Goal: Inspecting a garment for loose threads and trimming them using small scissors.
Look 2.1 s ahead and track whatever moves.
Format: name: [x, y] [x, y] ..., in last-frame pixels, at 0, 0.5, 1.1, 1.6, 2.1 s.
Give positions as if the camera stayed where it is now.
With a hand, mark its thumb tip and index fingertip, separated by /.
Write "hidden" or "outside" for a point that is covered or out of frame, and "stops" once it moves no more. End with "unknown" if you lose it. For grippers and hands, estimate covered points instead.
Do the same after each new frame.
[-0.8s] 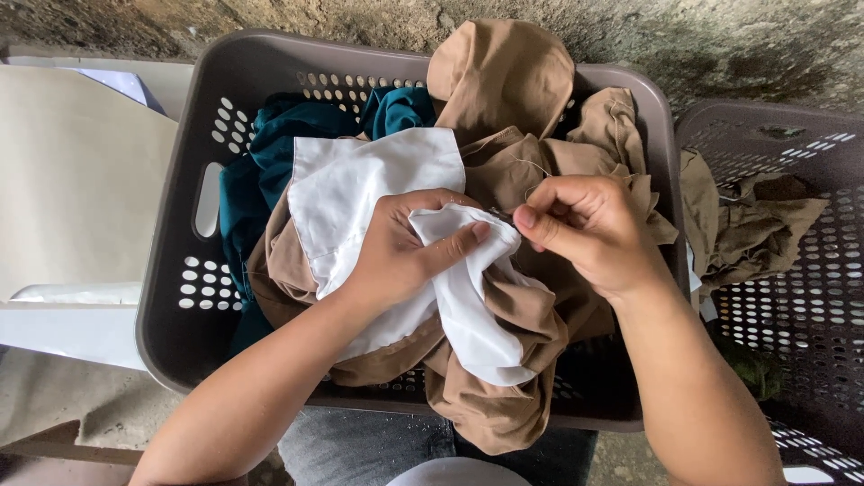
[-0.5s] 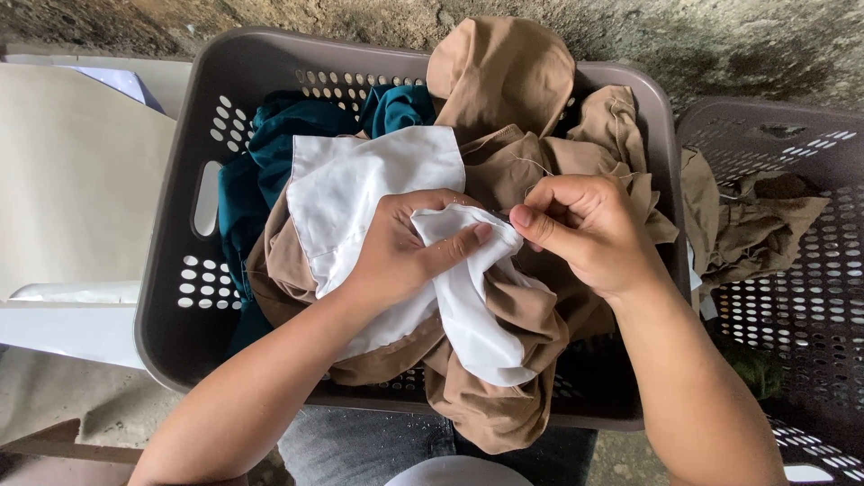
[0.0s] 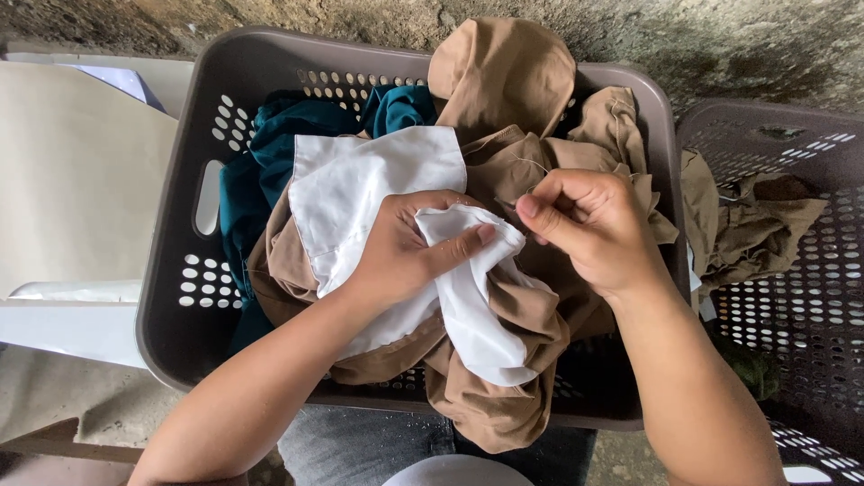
brown garment with white lining: [478, 300] [469, 289] stops
small dark thread scissors: [524, 216] [512, 210] [504, 207] stops
left hand: [496, 230]/[491, 223] [472, 202]/[468, 193] [462, 194]/[458, 188] [484, 222]/[459, 202] [485, 225]/[457, 202]

